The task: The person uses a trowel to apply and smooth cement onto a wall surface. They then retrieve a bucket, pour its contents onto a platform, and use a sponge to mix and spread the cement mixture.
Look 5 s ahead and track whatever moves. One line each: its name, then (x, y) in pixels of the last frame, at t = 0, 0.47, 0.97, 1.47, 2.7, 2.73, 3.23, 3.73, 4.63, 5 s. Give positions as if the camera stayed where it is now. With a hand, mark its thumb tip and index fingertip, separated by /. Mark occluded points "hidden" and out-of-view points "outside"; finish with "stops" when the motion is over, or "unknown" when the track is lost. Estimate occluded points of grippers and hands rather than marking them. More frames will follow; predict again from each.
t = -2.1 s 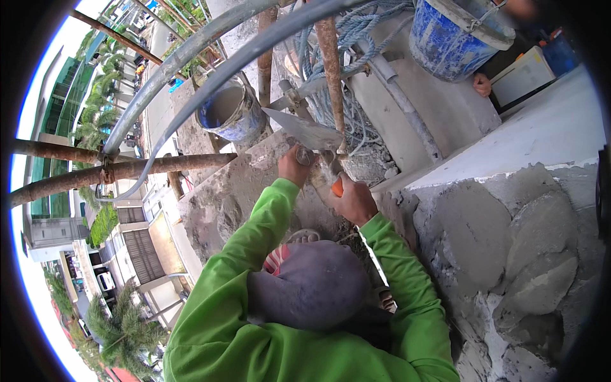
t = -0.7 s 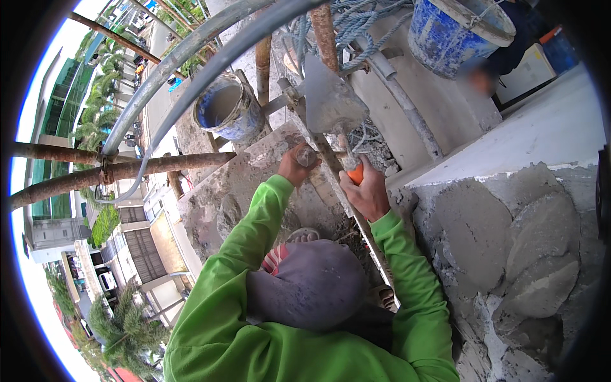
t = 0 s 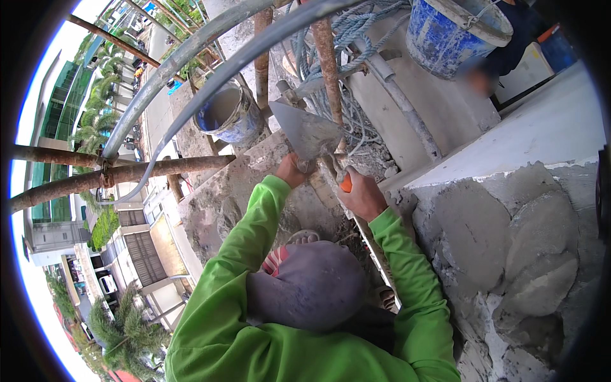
pointed trowel with orange handle: (320, 148) (323, 146) (323, 146) (326, 140) (346, 125) (354, 119) (332, 138) (333, 139) (337, 135) (336, 143)
small round cement-stained cup: (305, 164) (305, 161) (304, 162) (301, 160) (297, 150) (299, 147) (306, 150) (305, 160) (308, 162) (309, 163)
left hand: (316, 170)/(314, 158) (315, 169)/(313, 158) (313, 165)/(308, 155) (311, 162)/(308, 149) (309, 155)/(298, 142) (309, 155)/(299, 141) (316, 157)/(304, 141) (315, 167)/(312, 151) (315, 173)/(315, 153) (317, 174)/(313, 157)
right hand: (342, 184)/(350, 166) (341, 184)/(348, 167) (340, 182)/(350, 166) (339, 181)/(348, 170) (334, 169)/(345, 169) (334, 170)/(345, 170) (337, 171)/(346, 172) (339, 180)/(348, 179) (345, 179)/(358, 176) (350, 183)/(358, 167)

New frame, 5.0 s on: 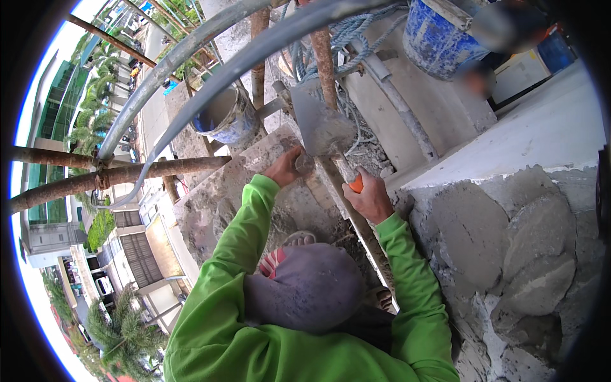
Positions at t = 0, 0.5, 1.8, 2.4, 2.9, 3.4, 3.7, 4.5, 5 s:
pointed trowel with orange handle: (332, 143) (344, 129) (382, 273) (378, 267) (378, 260) (384, 253) (387, 254) (389, 269) (390, 288)
small round cement-stained cup: (305, 163) (307, 160) (417, 103) (427, 111) (445, 105) (449, 116) (459, 105) (475, 104) (481, 106)
left hand: (313, 174)/(309, 157) (310, 172)/(311, 154) (420, 117)/(419, 102) (434, 124)/(426, 114) (446, 118)/(442, 111) (455, 129)/(453, 126) (464, 113)/(459, 104) (476, 114)/(466, 93) (472, 127)/(460, 99)
right hand: (346, 183)/(355, 167) (345, 180)/(355, 166) (377, 278)/(370, 284) (374, 273)/(375, 277) (372, 269)/(372, 271) (376, 265)/(373, 272) (380, 263)/(377, 270) (380, 263)/(378, 267) (380, 267)/(380, 265)

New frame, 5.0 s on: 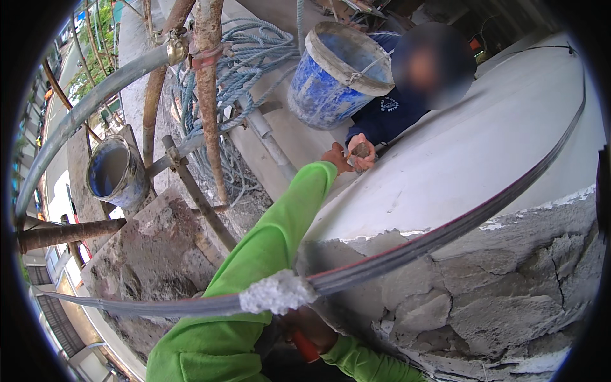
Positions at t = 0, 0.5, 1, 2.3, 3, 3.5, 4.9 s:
pointed trowel with orange handle: (296, 332) (298, 333) (293, 306) (278, 293) (285, 307) (284, 328) (116, 165)
left hand: (351, 172)/(340, 148) (346, 161)/(364, 141) (348, 160)/(370, 133) (219, 359)/(231, 310) outside unknown
right hand: (280, 317)/(281, 315) (281, 313)/(280, 315) (284, 310)/(286, 314) (290, 318)/(284, 315) (283, 325)/(282, 325) (290, 362)/(294, 355) (112, 146)/(118, 151)

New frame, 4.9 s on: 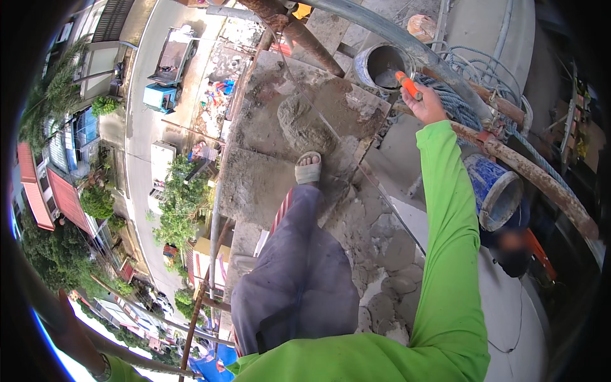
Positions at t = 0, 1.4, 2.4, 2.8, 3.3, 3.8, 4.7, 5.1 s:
large blue and white bucket with wire handle: (493, 193) (493, 194) (492, 191) (482, 203) (440, 202) (393, 185) (317, 215) (311, 218)
right hand: (416, 84)/(412, 86) (485, 238)/(491, 235) (491, 220)/(493, 219) (487, 230)/(488, 229) (463, 240)/(465, 240) (397, 230)/(403, 228) (312, 249)/(321, 244) (325, 232)/(325, 237)

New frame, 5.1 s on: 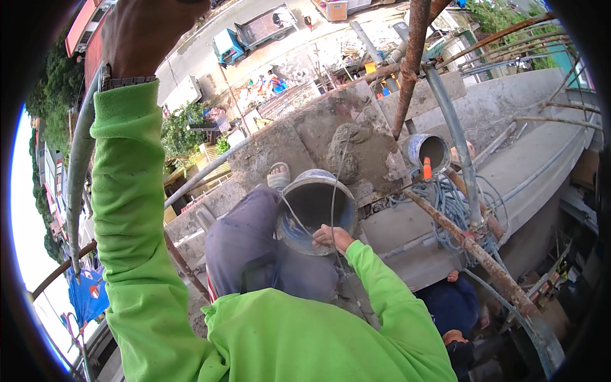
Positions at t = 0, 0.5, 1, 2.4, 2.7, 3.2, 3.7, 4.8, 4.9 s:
large blue and white bucket with wire handle: (317, 210) (297, 215) (309, 211) (301, 194) (290, 192) (292, 183) (314, 178) (296, 174) (293, 175)
right hand: (324, 226)/(317, 232) (361, 248)/(368, 232) (296, 242)/(307, 249) (324, 221)/(344, 226) (315, 204)/(334, 206) (321, 161)/(336, 166) (349, 154)/(359, 160) (356, 168)/(352, 179) (354, 170)/(349, 181)

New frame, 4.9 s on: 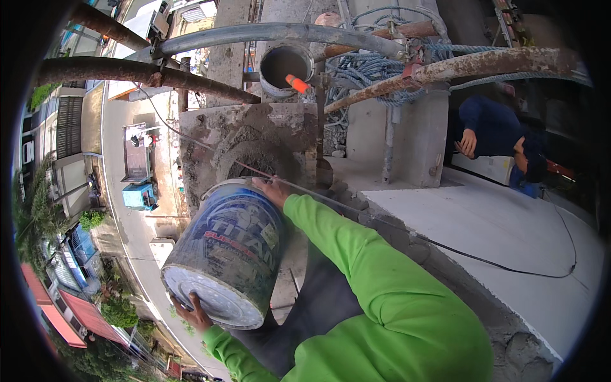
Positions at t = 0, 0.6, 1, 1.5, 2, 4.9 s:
large blue and white bucket with wire handle: (227, 254) (158, 346) (258, 170) hidden (452, 147) (430, 150)
left hand: (190, 292)/(169, 293) (171, 275)/(173, 257) (196, 185)/(203, 176) (181, 245)/(177, 233) unknown

